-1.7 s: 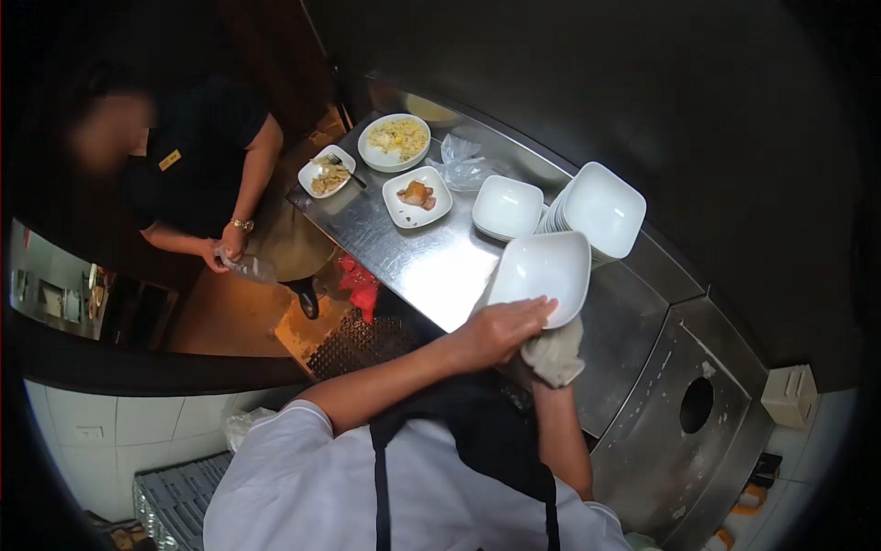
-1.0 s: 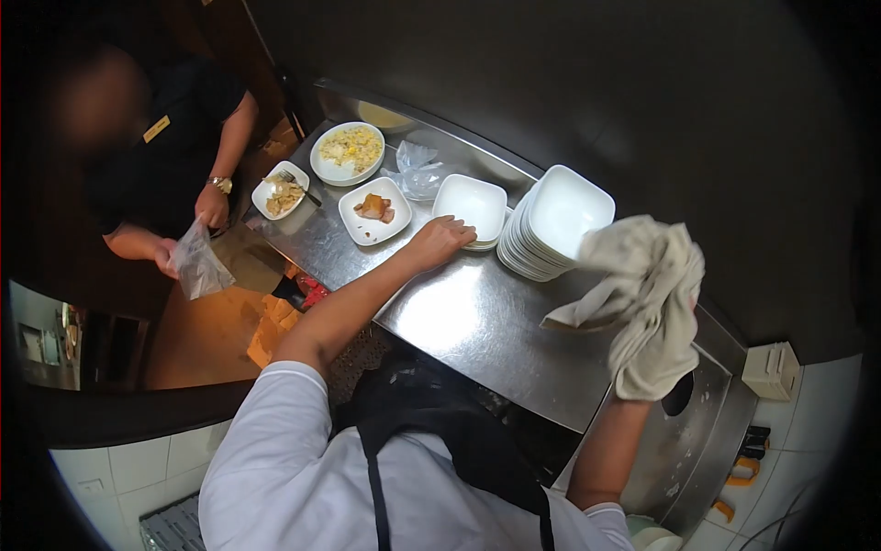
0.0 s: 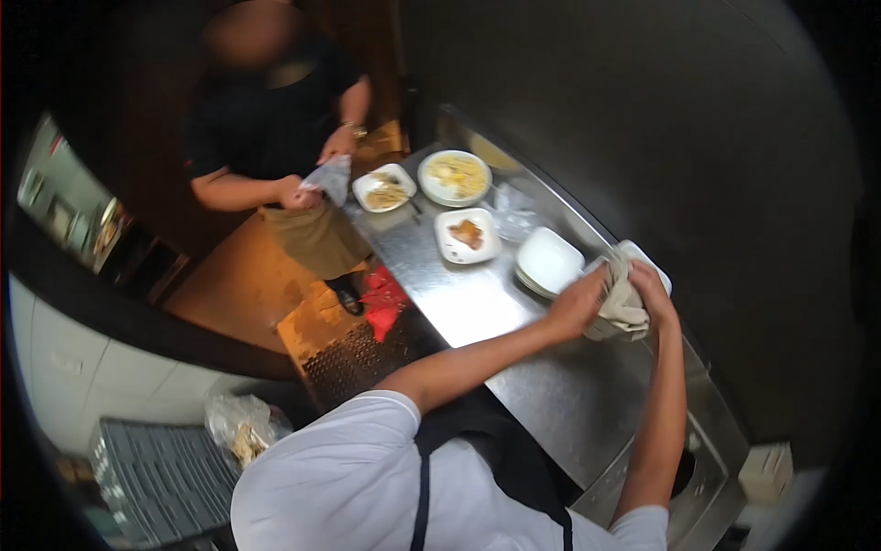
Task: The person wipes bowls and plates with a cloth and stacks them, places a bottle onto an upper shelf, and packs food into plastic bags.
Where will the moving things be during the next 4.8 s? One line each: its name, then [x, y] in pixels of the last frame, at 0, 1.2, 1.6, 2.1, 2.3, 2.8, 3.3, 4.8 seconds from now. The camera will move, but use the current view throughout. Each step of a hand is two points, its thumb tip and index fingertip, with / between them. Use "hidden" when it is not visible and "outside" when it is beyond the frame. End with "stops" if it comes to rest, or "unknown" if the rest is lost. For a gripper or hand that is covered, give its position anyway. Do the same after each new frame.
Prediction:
beige cloth: [619, 296] [712, 283] [624, 272] [691, 327] [677, 385] [635, 417] [714, 292] [709, 262]
white square bowl: [647, 269] [647, 269] [647, 269] [629, 282] [636, 284] [644, 288] [673, 319] [560, 245]
left hand: [606, 306]/[609, 259] [617, 316]/[622, 270] [607, 304]/[610, 253] [629, 327]/[652, 278] [631, 330]/[637, 306] [654, 316]/[643, 311] [668, 372]/[659, 367] [566, 284]/[577, 270]
right hand: [632, 270]/[623, 263] [728, 266]/[724, 256] [620, 280]/[636, 256] [710, 341]/[708, 320] [702, 408]/[701, 381] [670, 435]/[664, 404] [711, 308]/[704, 285] [703, 268]/[705, 259]

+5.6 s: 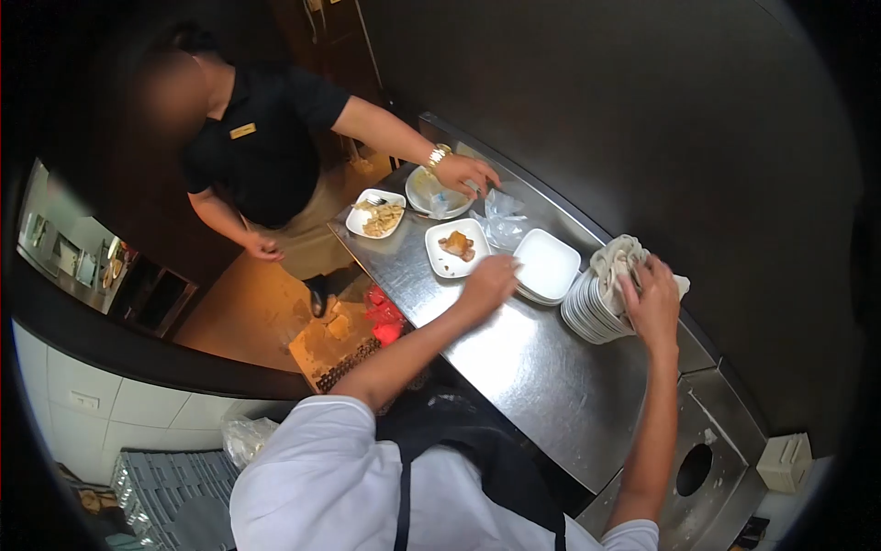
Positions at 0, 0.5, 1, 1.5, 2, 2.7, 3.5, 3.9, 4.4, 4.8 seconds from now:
beige cloth: [624, 267] [637, 282] stops
white square dish for stir-fry: [376, 215] [376, 215] [376, 215] [372, 210] [383, 219] [468, 322] [529, 356] [533, 361] [533, 371] [544, 390]
metal fork: [402, 209] [402, 209] [397, 209] [401, 217] [422, 225] [479, 268] [572, 341] [566, 340] [559, 332] [563, 361]
clear plastic bag: [440, 193] [415, 152] [272, 145] [283, 150] [292, 151] [409, 173] [509, 278] [509, 285] [510, 302] [527, 356]
stir-fried food strips: [380, 219] [380, 219] [380, 219] [375, 213] [387, 222] [472, 320] [529, 356] [531, 354] [537, 350] [541, 383]
left hand: [513, 283]/[516, 266] [458, 191]/[451, 179] [285, 181]/[284, 173] [347, 219]/[344, 210] [353, 226]/[359, 225] [460, 275]/[482, 274] [502, 330]/[501, 330] [514, 333]/[512, 337] [522, 356]/[518, 355] [532, 362]/[529, 357]
right hand: [626, 280]/[639, 261] [488, 255]/[488, 256] [398, 215]/[400, 210] [396, 217]/[405, 217] [404, 237]/[415, 233] [509, 312]/[506, 273] [567, 357]/[571, 361] [565, 359]/[575, 356] [564, 368]/[574, 361] [575, 393]/[579, 389]

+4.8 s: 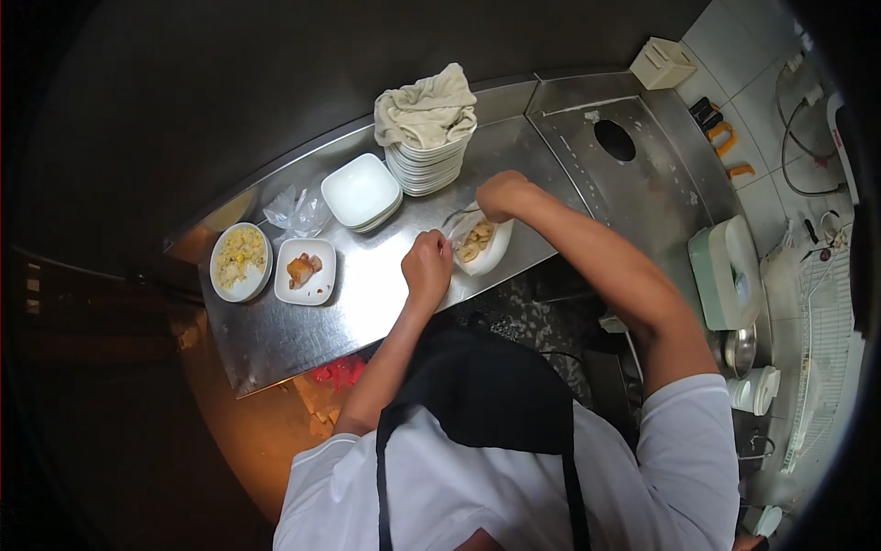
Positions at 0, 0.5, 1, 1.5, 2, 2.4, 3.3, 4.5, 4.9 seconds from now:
white square dish for stir-fry: [482, 241] [505, 232] [616, 230] [691, 309] stops
metal fork: [461, 212] [486, 201] [647, 230] [696, 316] [691, 309] stops
clear plastic bag: [465, 234] [480, 219] [430, 239] [417, 248] [434, 243] [408, 253] [398, 264] [407, 321] [405, 301]
stir-fried food strips: [475, 241] [490, 218] [445, 244] [436, 246] [447, 245] hidden hidden hidden hidden
left hand: [450, 242]/[444, 243] [474, 242]/[469, 245] [408, 228]/[404, 228] [394, 226]/[390, 224] [427, 215]/[425, 215] [409, 256]/[406, 249] [379, 279]/[384, 269] [401, 306]/[402, 302] [370, 315]/[371, 307]
right hand: [499, 212]/[496, 208] [525, 200]/[525, 204] [639, 255]/[633, 253] [693, 329]/[696, 331] [617, 260]/[631, 234] [430, 255]/[419, 240] [383, 269]/[375, 255] [401, 307]/[355, 298] [414, 309]/[418, 318]

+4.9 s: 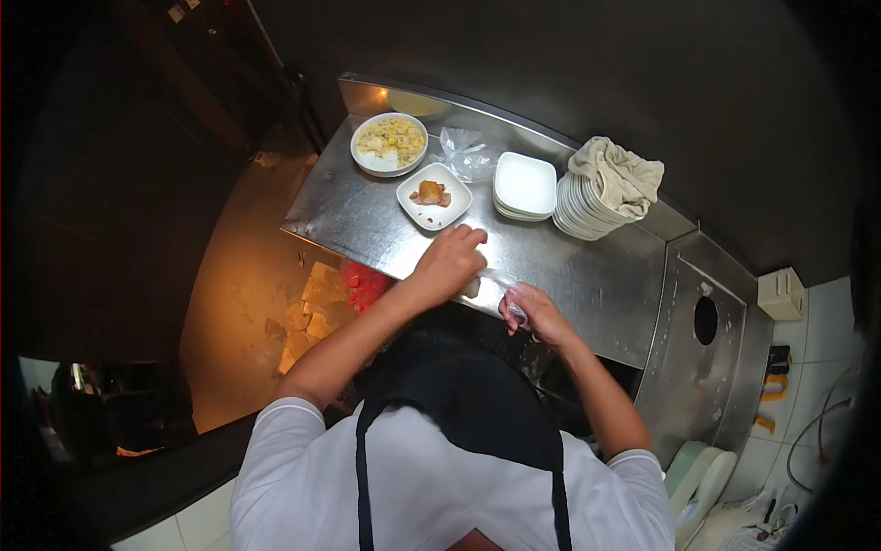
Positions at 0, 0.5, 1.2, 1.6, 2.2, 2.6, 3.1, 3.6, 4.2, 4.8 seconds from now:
clear plastic bag: [489, 287] [498, 264] [457, 257] [443, 268] [375, 230] [372, 192] [364, 199] stops
clear plastic bag: [465, 153] [465, 153] [465, 153] [465, 153] [465, 153] [461, 146] [476, 150] [507, 254] [481, 267] [405, 272]
stir-fried food strips: hidden hidden hidden [440, 275] [404, 242] [382, 223] [359, 202] stops
left hand: [472, 268]/[479, 264] [494, 271]/[503, 264] [446, 249]/[447, 241] [430, 242]/[429, 224] [360, 207]/[363, 208] [353, 190]/[348, 176] [407, 159]/[435, 163] [494, 223]/[493, 225] [461, 253]/[468, 256] [374, 271]/[376, 267]
right hand: [508, 294]/[502, 303] [513, 255]/[506, 254] [452, 255]/[456, 240] [439, 239]/[439, 231] [363, 198]/[362, 200] [475, 155]/[472, 150] [501, 172]/[499, 180] [512, 291]/[519, 288] [539, 293]/[525, 288] [638, 291]/[644, 292]

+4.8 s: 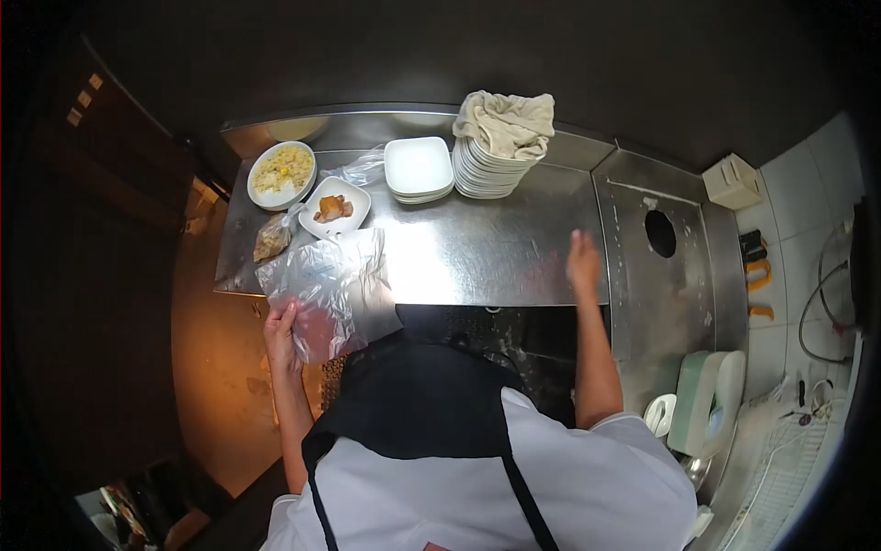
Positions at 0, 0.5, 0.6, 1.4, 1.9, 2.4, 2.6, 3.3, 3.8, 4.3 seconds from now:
clear plastic bag: [328, 292] [310, 301] [313, 304] [300, 275] [352, 309] [428, 271] [471, 283] [409, 258] [379, 280] [340, 260]
left hand: [294, 302]/[295, 298] [288, 313]/[287, 304] [292, 311]/[292, 304] [235, 293]/[238, 291] [295, 321]/[271, 316] [446, 254]/[443, 260] [458, 247]/[447, 258] [376, 233]/[372, 236] [336, 269]/[339, 265] [297, 249]/[308, 245]
right hand: [567, 230]/[577, 228] [556, 274]/[572, 268] [529, 284]/[543, 274] [365, 244]/[352, 257] [385, 273]/[387, 276] [447, 267]/[458, 266] [488, 253]/[504, 252] [431, 255]/[432, 271] [385, 248]/[387, 261] [349, 231]/[350, 239]

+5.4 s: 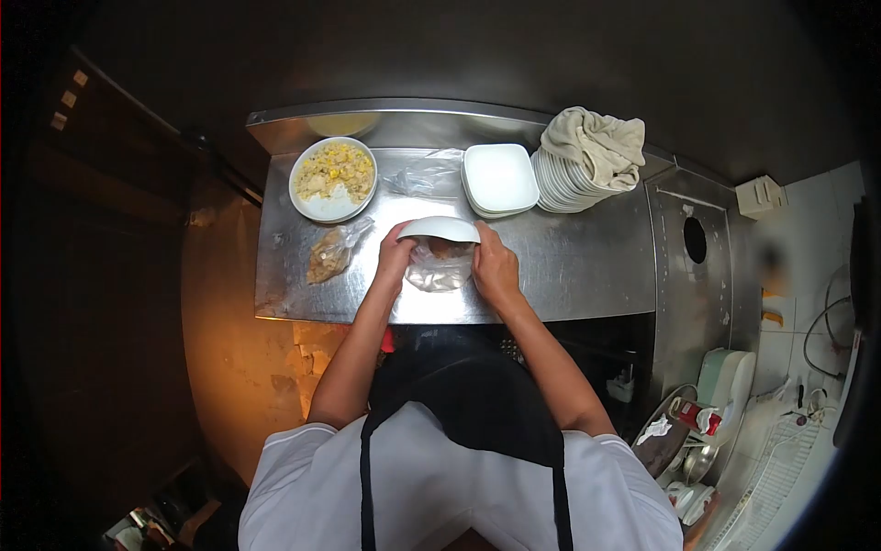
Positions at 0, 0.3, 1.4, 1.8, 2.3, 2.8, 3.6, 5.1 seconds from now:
white square dish for meat: [440, 231] [439, 220] [698, 360] [700, 401] [696, 408] [690, 407] [690, 407] hidden
clear plastic bag: [439, 267] [439, 267] [429, 251] [427, 248] [426, 250] [464, 247] [498, 254] [450, 305]
piece of browned meat: [445, 248] [446, 246] [419, 246] [415, 242] [415, 243] [459, 252] [472, 260] hidden
left hand: [416, 241]/[417, 222] [415, 233]/[416, 212] [405, 224]/[404, 222] [397, 228]/[398, 227] [400, 224]/[398, 221] [445, 225]/[438, 222] [515, 291]/[486, 223] [441, 321]/[442, 304]
right hand: [479, 245]/[480, 222] [484, 233]/[483, 209] [681, 361]/[682, 356] [690, 398]/[687, 395] [685, 405]/[680, 403] [570, 307]/[580, 280] [508, 259]/[508, 250] [459, 288]/[452, 290]

